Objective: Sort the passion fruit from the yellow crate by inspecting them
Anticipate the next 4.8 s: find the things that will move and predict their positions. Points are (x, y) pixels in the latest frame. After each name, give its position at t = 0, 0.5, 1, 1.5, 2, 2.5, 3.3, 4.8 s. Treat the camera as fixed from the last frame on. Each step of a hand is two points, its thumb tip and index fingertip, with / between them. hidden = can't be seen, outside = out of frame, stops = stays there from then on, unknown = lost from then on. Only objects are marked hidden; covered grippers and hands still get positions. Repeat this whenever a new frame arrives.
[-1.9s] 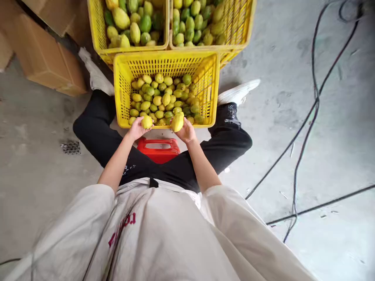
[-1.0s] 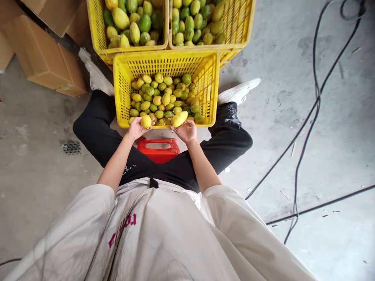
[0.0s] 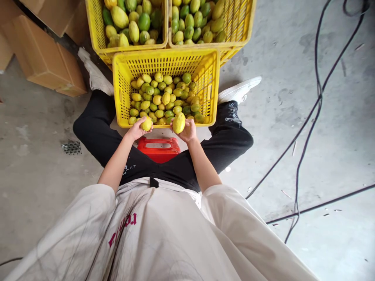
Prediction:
right hand: (183, 116)/(178, 116) (175, 120)/(177, 117) (184, 114)/(177, 115) (177, 116)/(175, 118) (181, 117)/(175, 116) (176, 117)/(172, 117) stops

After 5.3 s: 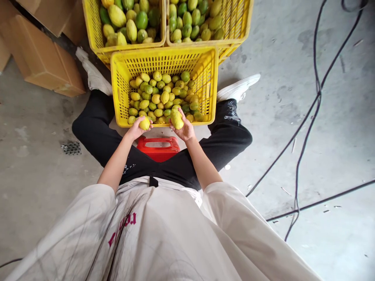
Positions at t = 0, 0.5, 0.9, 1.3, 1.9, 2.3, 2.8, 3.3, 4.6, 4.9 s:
right hand: (180, 117)/(178, 108) (176, 119)/(174, 112) (180, 118)/(176, 112) (178, 118)/(174, 114) (179, 116)/(177, 114) (174, 123)/(172, 116) (175, 117)/(174, 115) (174, 120)/(173, 110) (177, 117)/(172, 117) (177, 118)/(173, 116)

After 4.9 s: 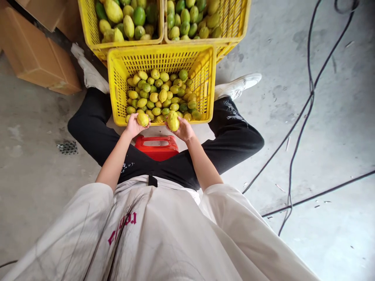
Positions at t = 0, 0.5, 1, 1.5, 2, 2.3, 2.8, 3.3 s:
small yellow fruit: (143, 119) (144, 118) (142, 118) (146, 119) (151, 117) (154, 119) (150, 115) (148, 113)
oblong yellow-green fruit: (173, 121) (179, 124) (175, 118) (174, 120) (173, 116) (170, 119) (163, 117) (165, 115)
left hand: (137, 111)/(147, 113) (138, 114)/(147, 113) (138, 112)/(145, 114) (147, 108)/(148, 111) (150, 104)/(152, 110) (150, 108)/(153, 110) (151, 102)/(150, 109) (148, 105)/(148, 107)
right hand: (175, 116)/(171, 114) (176, 114)/(174, 115) (179, 111)/(173, 111) (172, 110)/(172, 112) (179, 103)/(175, 108) (172, 104)/(170, 109) (162, 106)/(163, 108) (170, 106)/(166, 107)

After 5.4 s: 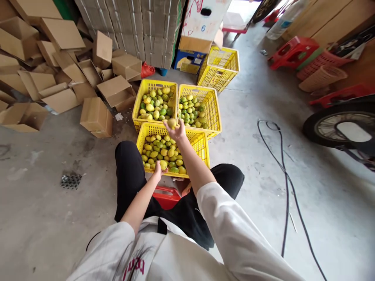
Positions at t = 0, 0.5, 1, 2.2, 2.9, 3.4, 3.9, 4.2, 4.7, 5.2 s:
small yellow fruit: hidden (165, 165) (200, 101) hidden hidden hidden hidden hidden hidden hidden
right hand: (178, 121)/(171, 120) (173, 165)/(171, 168) (170, 167)/(169, 171) (170, 173)/(168, 177) (169, 175)/(169, 178) (169, 174)/(168, 177) (169, 177)/(168, 179) (169, 174)/(168, 177) stops

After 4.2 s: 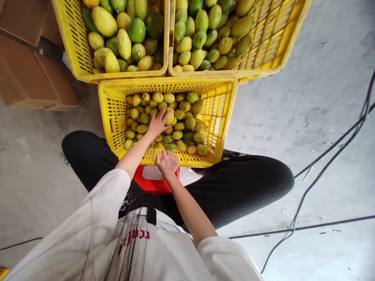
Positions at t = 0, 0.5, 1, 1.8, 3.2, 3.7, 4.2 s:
large round yellow fruit: hidden hidden hidden hidden (162, 109) (141, 139) (148, 148)
left hand: (171, 123)/(169, 111) (154, 103)/(149, 105) (171, 108)/(163, 108) (187, 101)/(179, 101) (168, 115)/(164, 107) (152, 131)/(146, 134) (153, 150)/(146, 144)
right hand: (161, 154)/(161, 157) (160, 154)/(160, 157) (159, 154)/(159, 157) (156, 153)/(157, 157) (157, 151)/(157, 153) (161, 148)/(161, 148) unknown

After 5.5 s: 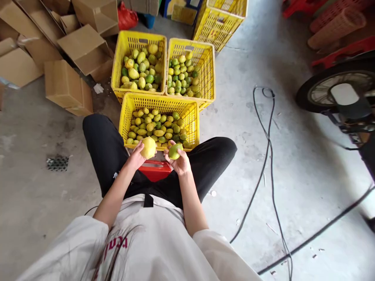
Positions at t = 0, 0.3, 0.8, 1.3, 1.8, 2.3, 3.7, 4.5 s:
large round yellow fruit: (148, 148) (149, 141) (148, 142) (152, 139) (153, 143) (151, 142) (151, 142) (154, 143)
green fruit: (175, 151) (174, 147) (172, 154) (173, 144) (170, 145) (174, 148) stops
left hand: (146, 141)/(150, 139) (148, 133)/(152, 134) (144, 132)/(151, 131) (144, 134)/(152, 128) (146, 135)/(155, 132) (147, 135)/(154, 132) (146, 132)/(156, 131) (152, 135)/(159, 135)

